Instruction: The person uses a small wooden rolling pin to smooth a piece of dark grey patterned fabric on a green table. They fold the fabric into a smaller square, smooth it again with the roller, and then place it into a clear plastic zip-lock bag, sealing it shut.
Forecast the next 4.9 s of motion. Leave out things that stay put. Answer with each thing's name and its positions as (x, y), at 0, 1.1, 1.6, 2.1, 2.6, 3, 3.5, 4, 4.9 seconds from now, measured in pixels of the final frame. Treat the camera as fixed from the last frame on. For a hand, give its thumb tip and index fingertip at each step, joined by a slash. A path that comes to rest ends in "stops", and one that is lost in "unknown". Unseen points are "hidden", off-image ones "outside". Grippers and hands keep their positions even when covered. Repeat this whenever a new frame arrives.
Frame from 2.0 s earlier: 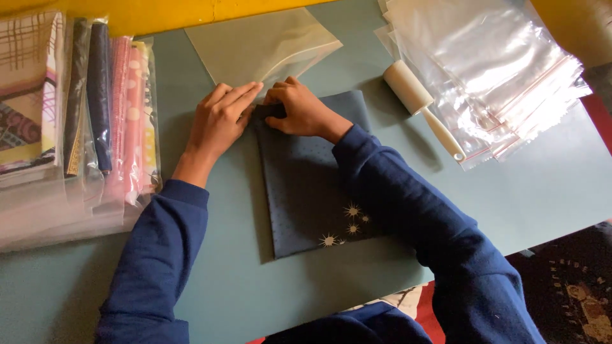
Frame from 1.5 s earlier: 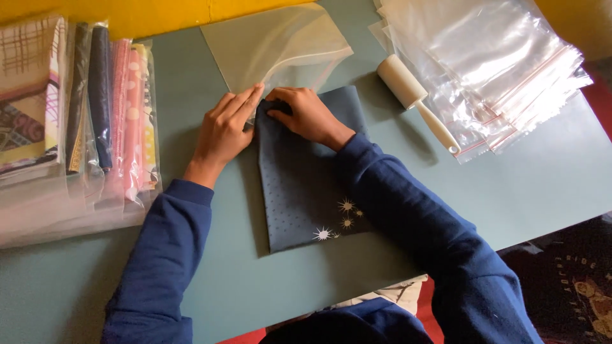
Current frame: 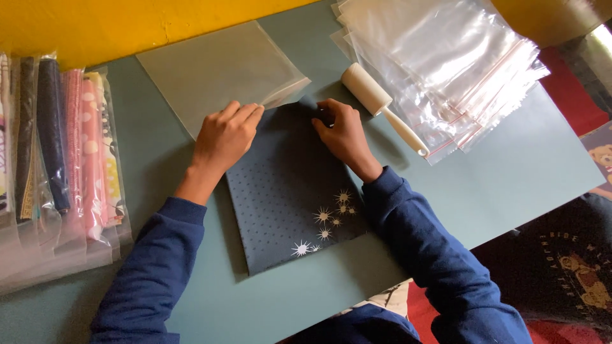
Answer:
dark grey folded fabric with white stars: (292, 186) (285, 168) (285, 166) (286, 165) (281, 161) (283, 162) (282, 161) (279, 155) (267, 153)
clear plastic zip-lock bag: (220, 76) (236, 66) (248, 67) (252, 70) (239, 82) (238, 86) (225, 92) (219, 96) (217, 102)
left hand: (248, 119)/(258, 116) (247, 112)/(269, 105) (256, 117)/(278, 112) (241, 127)/(239, 118) (242, 135)/(239, 141) (248, 151)/(246, 149) (245, 154)/(251, 145) (236, 156)/(247, 150) (235, 161)/(250, 158)
right hand: (315, 120)/(316, 108) (304, 93)/(328, 54) (309, 95)/(333, 60) (309, 101)/(317, 70) (306, 101)/(321, 69) (316, 107)/(322, 76) (315, 114)/(333, 66) (327, 122)/(332, 90) (302, 161)/(309, 144)

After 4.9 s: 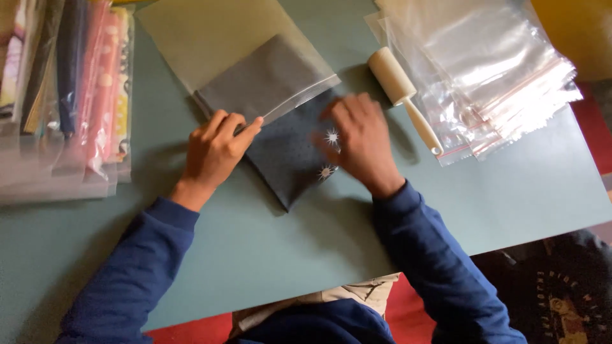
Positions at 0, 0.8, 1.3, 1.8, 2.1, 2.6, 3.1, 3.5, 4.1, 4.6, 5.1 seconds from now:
dark grey folded fabric with white stars: (280, 120) (269, 106) (263, 106) (255, 93) (243, 83) (241, 96) (248, 96) (245, 78) (281, 157) (265, 128) (273, 97)
clear plastic zip-lock bag: (239, 57) (234, 62) (229, 61) (231, 59) (231, 56) (231, 60) (235, 57) (229, 57) (257, 129) (266, 115) (272, 94)
left hand: (247, 122)/(261, 122) (237, 121)/(254, 122) (258, 182)/(244, 131) (238, 161)/(238, 128) (228, 149)/(235, 124) (236, 156)/(230, 137) (223, 131)/(241, 119) (220, 133)/(241, 122) (330, 192)/(350, 174) (330, 174)/(331, 179) (276, 167)/(276, 160)
right hand: (313, 136)/(324, 119) (260, 155)/(260, 115) (327, 170)/(311, 111) (310, 143)/(307, 102) (311, 103)/(316, 100) (312, 139)/(303, 110) (241, 136)/(244, 104) (234, 105)/(243, 68) (277, 192)/(272, 152) (253, 160)/(264, 118) (252, 112)/(270, 76)

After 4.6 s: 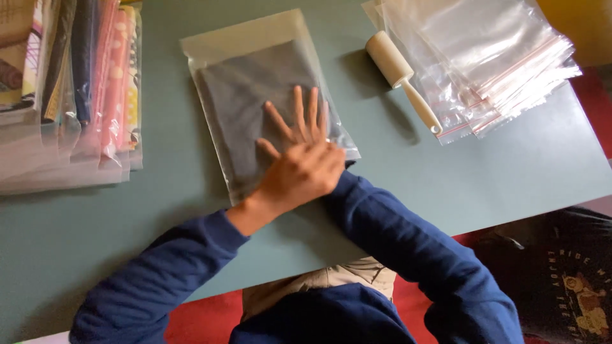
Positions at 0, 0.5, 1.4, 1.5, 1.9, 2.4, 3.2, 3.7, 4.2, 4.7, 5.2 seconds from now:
dark grey folded fabric with white stars: (268, 115) (274, 85) (277, 65) (278, 65) (280, 69) (283, 66) (283, 66) (283, 66) (283, 66) (287, 56) (291, 57)
clear plastic zip-lock bag: (268, 103) (273, 83) (279, 73) (279, 72) (283, 76) (281, 82) (281, 82) (281, 82) (281, 82) (286, 69) (290, 64)
left hand: (330, 153)/(331, 158) (279, 148)/(278, 141) (260, 140)/(270, 137) (258, 139)/(271, 136) (261, 145)/(271, 138) (282, 140)/(269, 128) (277, 33)/(264, 7) (275, 66)/(267, 27) (282, 160)/(284, 127) (279, 151)/(272, 135) (245, 131)/(244, 132)
right hand: (257, 147)/(266, 105) (254, 100)/(271, 64) (260, 73)/(296, 52) (259, 78)/(295, 46) (259, 105)/(297, 65) (309, 154)/(305, 145) (280, 33)/(288, 7) (292, 31)/(296, 4) (293, 146)/(294, 119) (305, 126)/(303, 124) (319, 111)/(313, 111)

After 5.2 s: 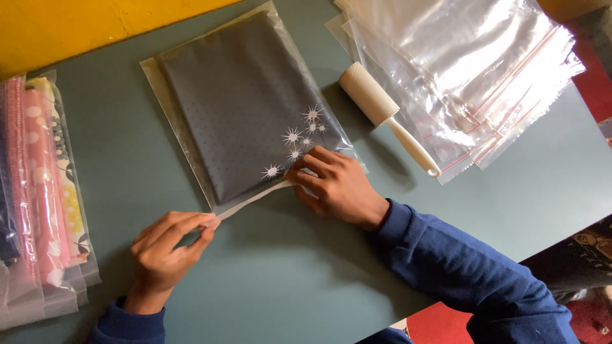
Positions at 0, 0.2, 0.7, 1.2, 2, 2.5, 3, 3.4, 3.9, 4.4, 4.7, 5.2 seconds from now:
clear plastic zip-lock bag: (251, 115) (251, 115) (262, 116) (260, 118) (259, 120) (255, 122) (255, 124) (254, 124) (254, 126) (251, 127) (249, 127) (246, 125)
left hand: (213, 216)/(210, 218) (214, 220)/(212, 219) (257, 233)/(252, 236) (261, 233)/(257, 238) (258, 228)/(255, 232) (260, 225)/(251, 232) (256, 224)/(247, 233) (257, 223)/(253, 232) (255, 226)/(253, 232) (250, 223)/(248, 230) (256, 223)/(252, 230) (248, 219)/(250, 215)
right hand: (295, 179)/(288, 179) (284, 196)/(282, 182) (269, 237)/(275, 232) (270, 231)/(276, 230) (267, 229)/(276, 225) (266, 228)/(274, 224) (270, 223)/(276, 219) (267, 227)/(277, 223) (265, 230)/(275, 225) (269, 223)/(277, 221) (269, 223)/(280, 222) (272, 216)/(281, 212)

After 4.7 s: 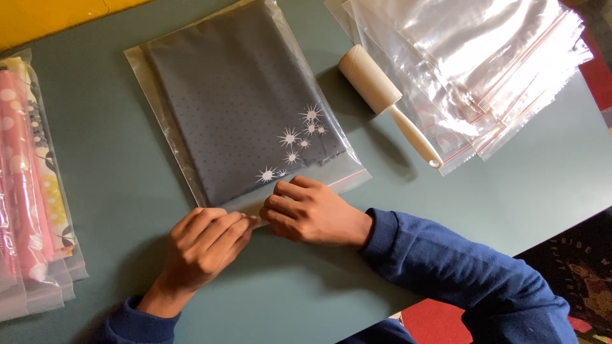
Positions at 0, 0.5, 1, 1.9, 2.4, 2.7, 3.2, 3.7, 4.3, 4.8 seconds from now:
dark grey folded fabric with white stars: (240, 104) (239, 101) (236, 102) (231, 105) (225, 111) (220, 109) (213, 111) stops
clear plastic zip-lock bag: (243, 115) (240, 112) (236, 110) (230, 120) (222, 126) (217, 122) (209, 125) (207, 129) stops
left hand: (250, 216)/(246, 224) (241, 212)/(244, 208) (240, 208)/(242, 212) (246, 214)/(243, 225) (253, 214)/(246, 226) (244, 210)/(242, 210) (243, 216)/(249, 213) (246, 218)/(250, 218) (244, 217)/(254, 220) (251, 218)/(253, 218)
right hand: (264, 217)/(275, 216) (267, 210)/(277, 205) (271, 204)/(282, 201) (264, 211)/(276, 211) (264, 217)/(282, 220) (273, 208)/(279, 206) (273, 211)/(281, 209) (271, 219)/(270, 209) stops

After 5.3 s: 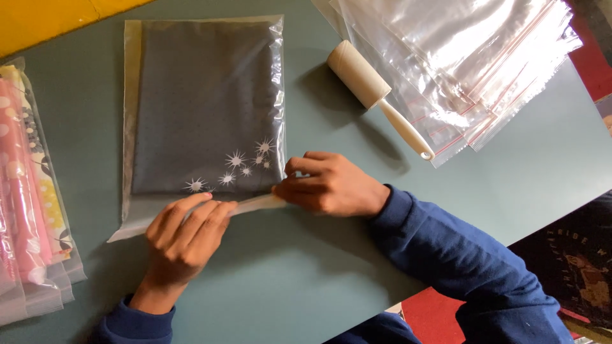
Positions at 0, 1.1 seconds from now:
left hand: (222, 200)/(230, 208) (173, 241)/(142, 274)
right hand: (282, 196)/(277, 189) (312, 147)/(315, 144)

